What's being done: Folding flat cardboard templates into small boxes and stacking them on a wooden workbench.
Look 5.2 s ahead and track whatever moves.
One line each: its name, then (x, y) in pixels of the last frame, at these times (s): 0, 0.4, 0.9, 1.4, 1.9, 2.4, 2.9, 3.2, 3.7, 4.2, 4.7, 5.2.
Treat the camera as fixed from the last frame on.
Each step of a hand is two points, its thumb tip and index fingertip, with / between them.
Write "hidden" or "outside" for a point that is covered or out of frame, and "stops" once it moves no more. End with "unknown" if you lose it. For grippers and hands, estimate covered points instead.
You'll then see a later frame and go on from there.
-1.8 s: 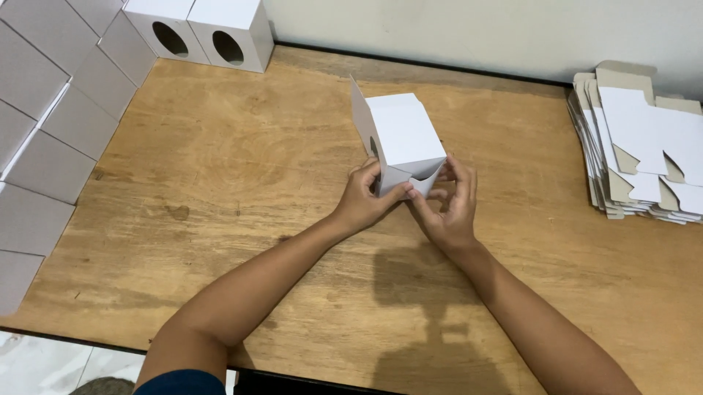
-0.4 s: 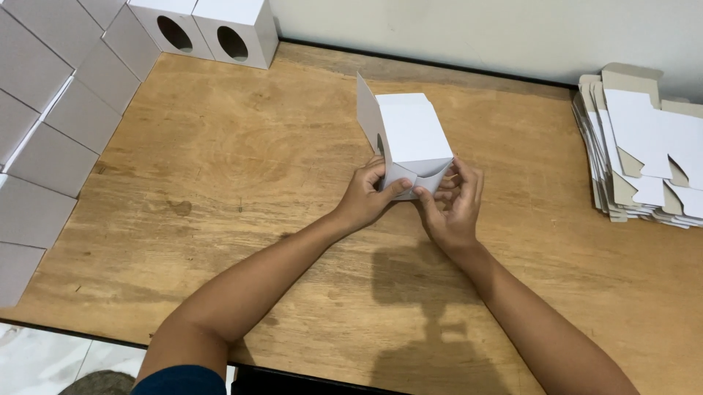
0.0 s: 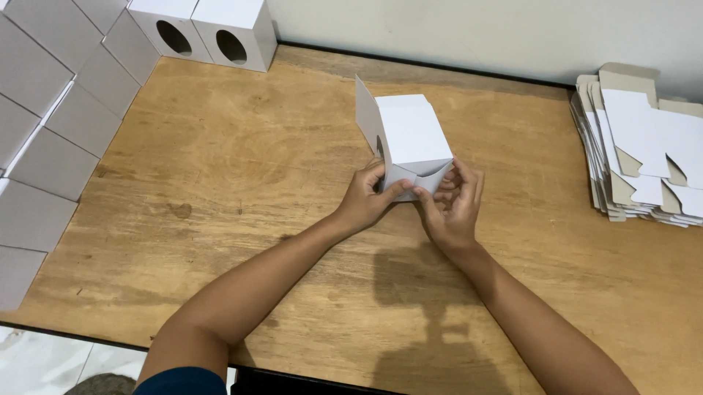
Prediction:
white cardboard box with oval window: (411, 145) (412, 146) (410, 146) (404, 139) (426, 168) (431, 161) (413, 149) (420, 153) (430, 157) (435, 150) (417, 147) (424, 166)
left hand: (413, 182)/(405, 183) (411, 181)/(406, 179) (414, 178)/(409, 175) (417, 185)/(410, 177) (400, 191)/(394, 192) (403, 190)/(420, 172) (409, 193)/(417, 181) (416, 200)/(420, 191) (415, 200)/(425, 178) (417, 201)/(413, 187) (410, 189)/(414, 180) (425, 217)/(402, 185)
right hand: (418, 188)/(457, 156) (415, 189)/(456, 155) (417, 190)/(452, 160) (413, 185)/(456, 151) (447, 204)/(474, 142) (398, 206)/(468, 160) (425, 189)/(430, 187) (421, 196)/(432, 178) (424, 196)/(442, 180) (422, 201)/(424, 198) (433, 189)/(437, 188) (473, 182)/(502, 149)

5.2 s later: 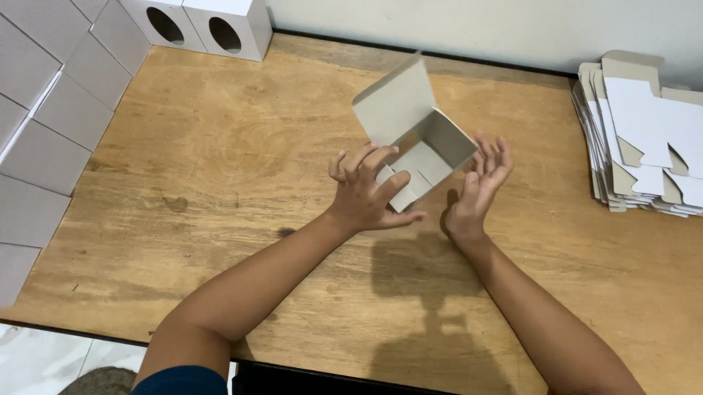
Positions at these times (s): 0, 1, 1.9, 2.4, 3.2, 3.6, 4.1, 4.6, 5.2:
white cardboard box with oval window: (424, 157) (407, 147) (404, 151) (403, 151) (403, 151) (402, 149) (403, 158) (409, 159) (410, 166)
left hand: (425, 209)/(401, 177) (401, 182)/(405, 162) (395, 187)/(391, 187) (400, 187)/(395, 174) (407, 208)/(405, 189) (406, 191)/(401, 185) (380, 169)/(348, 123) (411, 178)/(345, 139) (406, 190)/(369, 172)
right hand: (474, 173)/(503, 139) (427, 180)/(437, 166) (418, 195)/(422, 194) (416, 198)/(425, 175) (428, 190)/(426, 183) (418, 190)/(426, 182) (399, 216)/(442, 169) (443, 210)/(481, 158) (421, 219)/(445, 148)

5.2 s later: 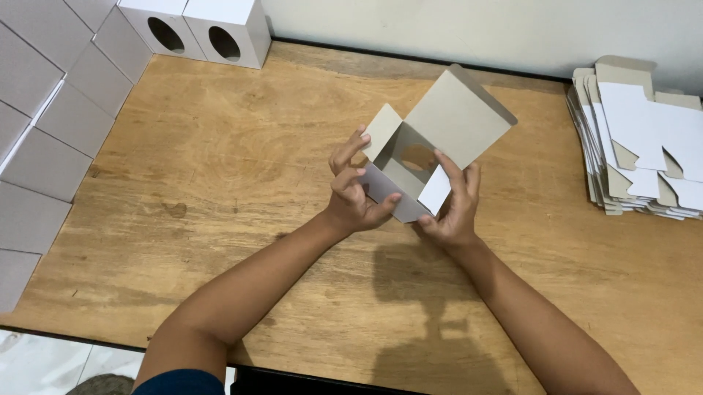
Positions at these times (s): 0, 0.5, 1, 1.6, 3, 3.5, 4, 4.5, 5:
white cardboard box with oval window: (406, 171) (414, 179) stops
left hand: (403, 195)/(366, 176) (403, 213)/(379, 203) (387, 189)/(384, 170) (390, 194)/(381, 155) (387, 188)/(394, 168) (374, 194)/(397, 171) stops
right hand: (418, 223)/(441, 153) (421, 208)/(447, 152) (446, 201)/(441, 158) (448, 195)/(444, 155) (450, 194)/(437, 175) (450, 202)/(436, 176) (448, 208)/(435, 176) (451, 203)/(434, 177) (445, 202)/(433, 178)

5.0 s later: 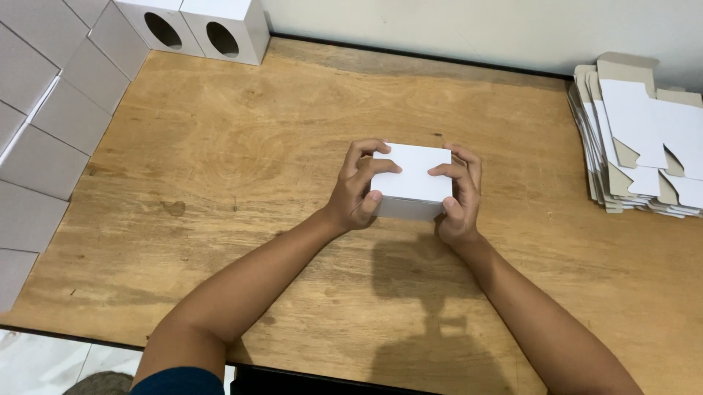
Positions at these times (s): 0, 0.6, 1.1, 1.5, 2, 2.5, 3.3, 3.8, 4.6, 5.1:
white cardboard box with oval window: (411, 180) (411, 180) (412, 181) (412, 181) (412, 181) (412, 181) (420, 174) (412, 156) (415, 162) (418, 165)
left hand: (380, 193)/(396, 173) (380, 190)/(395, 173) (386, 189)/(398, 172) (383, 187)/(400, 172) (383, 186)/(399, 173) (373, 187)/(402, 170) (397, 189)/(388, 143) (359, 156)/(359, 129) (391, 189)/(373, 115) (380, 172)/(384, 118)
right hand: (445, 200)/(434, 175) (442, 199)/(435, 177) (440, 195)/(436, 176) (439, 196)/(435, 176) (440, 193)/(434, 175) (448, 194)/(435, 175) (466, 192)/(472, 142) (467, 176)/(474, 146) (441, 191)/(461, 131) (441, 187)/(469, 135)

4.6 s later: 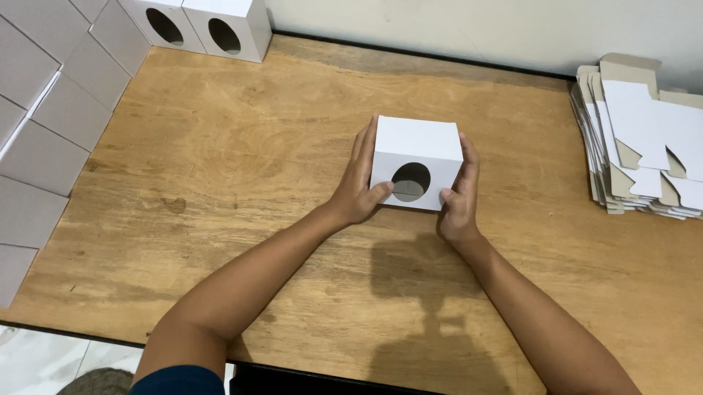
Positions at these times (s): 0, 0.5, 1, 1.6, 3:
white cardboard box with oval window: (416, 161) (419, 164) (329, 134) outside outside
left hand: (392, 187)/(375, 113) (381, 171)/(385, 117) (278, 129)/(288, 81) outside/(117, 6) (170, 6)/outside
right hand: (442, 191)/(462, 131) (442, 186)/(471, 134) (345, 152)/(371, 102) outside (197, 16)/outside

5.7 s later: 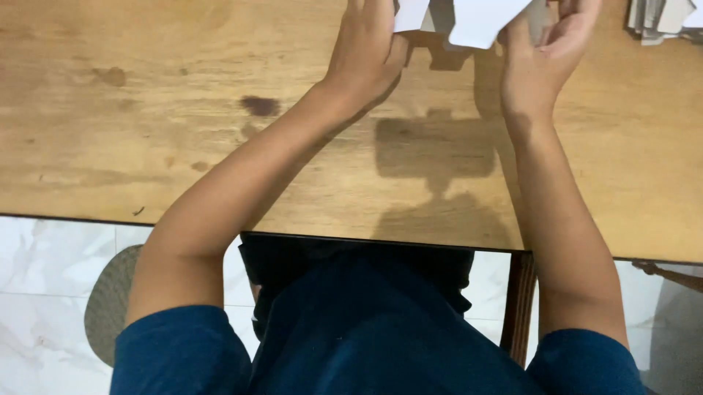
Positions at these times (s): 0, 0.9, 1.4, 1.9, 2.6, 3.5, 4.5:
white cardboard box template: (467, 16) outside outside outside outside outside outside
left hand: (385, 36)/(394, 9) (387, 55)/outside (379, 61)/outside (383, 55)/outside (377, 62)/outside (383, 60)/outside (379, 66)/(383, 1)
right hand: outside (460, 47)/(484, 1) (452, 58)/(466, 19) (462, 59)/(483, 15) (458, 52)/(482, 4) (460, 56)/(482, 7) (464, 51)/(491, 24)

